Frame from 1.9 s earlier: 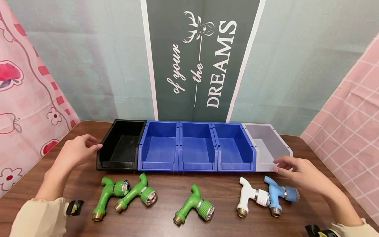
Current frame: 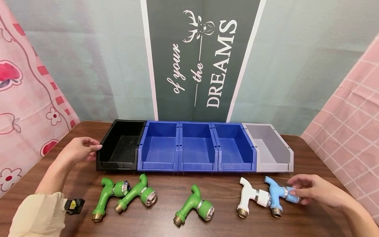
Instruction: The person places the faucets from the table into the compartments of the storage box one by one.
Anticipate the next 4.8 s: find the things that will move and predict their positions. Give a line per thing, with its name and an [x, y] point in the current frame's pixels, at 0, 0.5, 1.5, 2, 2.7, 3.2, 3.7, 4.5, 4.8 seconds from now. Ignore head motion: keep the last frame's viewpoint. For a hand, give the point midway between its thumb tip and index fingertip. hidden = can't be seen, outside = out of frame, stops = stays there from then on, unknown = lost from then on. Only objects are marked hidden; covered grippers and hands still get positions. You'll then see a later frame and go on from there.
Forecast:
light blue faucet: [278, 192] [278, 192] [279, 189] [282, 186] [286, 181] [287, 177] [286, 171] [277, 157] [275, 152]

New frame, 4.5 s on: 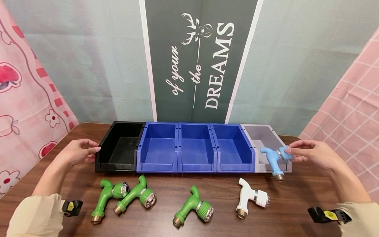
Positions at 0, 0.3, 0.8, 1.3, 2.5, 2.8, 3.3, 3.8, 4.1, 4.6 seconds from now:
light blue faucet: [275, 157] [273, 152] [272, 146] [267, 143] [259, 146] [259, 147] [260, 146] [259, 147] [259, 147] [261, 149]
right hand: [295, 151] [293, 146] [290, 140] [284, 137] [272, 140] [271, 141] [272, 140] [271, 141] [272, 141] [276, 140]

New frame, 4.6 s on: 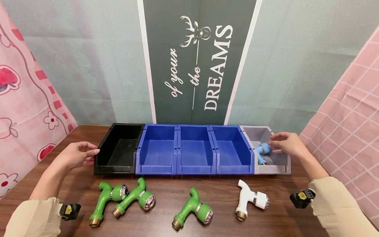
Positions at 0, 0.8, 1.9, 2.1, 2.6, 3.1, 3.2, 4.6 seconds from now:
right hand: [275, 141] [276, 143] [274, 158] [273, 162] [272, 171] [269, 180] [269, 183] [266, 200]

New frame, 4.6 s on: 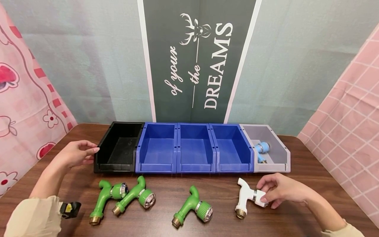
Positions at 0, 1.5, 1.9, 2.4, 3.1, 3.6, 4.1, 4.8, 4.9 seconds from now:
white faucet: [248, 194] [249, 192] [250, 192] [251, 191] [253, 191] [254, 190] [253, 189] [253, 179] [253, 177]
right hand: [266, 198] [267, 192] [268, 190] [269, 188] [270, 186] [271, 184] [272, 183] [271, 172] [271, 170]

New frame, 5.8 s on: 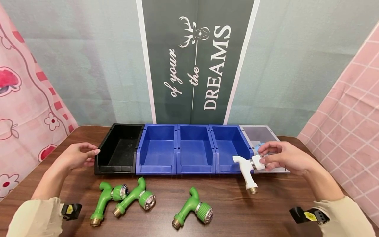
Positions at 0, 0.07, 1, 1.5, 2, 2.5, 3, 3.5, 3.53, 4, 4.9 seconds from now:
white faucet: [248, 166] [248, 166] [241, 157] [237, 155] [234, 153] [234, 150] [232, 148] [230, 145] [230, 145] [230, 143] [225, 144]
right hand: [265, 159] [265, 158] [256, 150] [252, 148] [249, 144] [248, 140] [246, 137] [244, 135] [244, 135] [243, 132] [238, 132]

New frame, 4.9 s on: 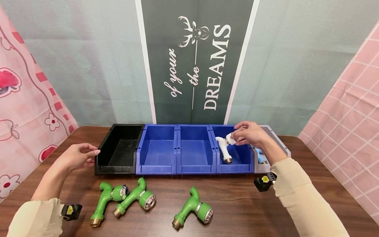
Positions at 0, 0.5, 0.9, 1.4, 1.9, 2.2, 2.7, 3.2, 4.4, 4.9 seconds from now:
right hand: [238, 132] [235, 136] [233, 138] [235, 138] [236, 137] [238, 137] [238, 137] [239, 138] [235, 146] [230, 153]

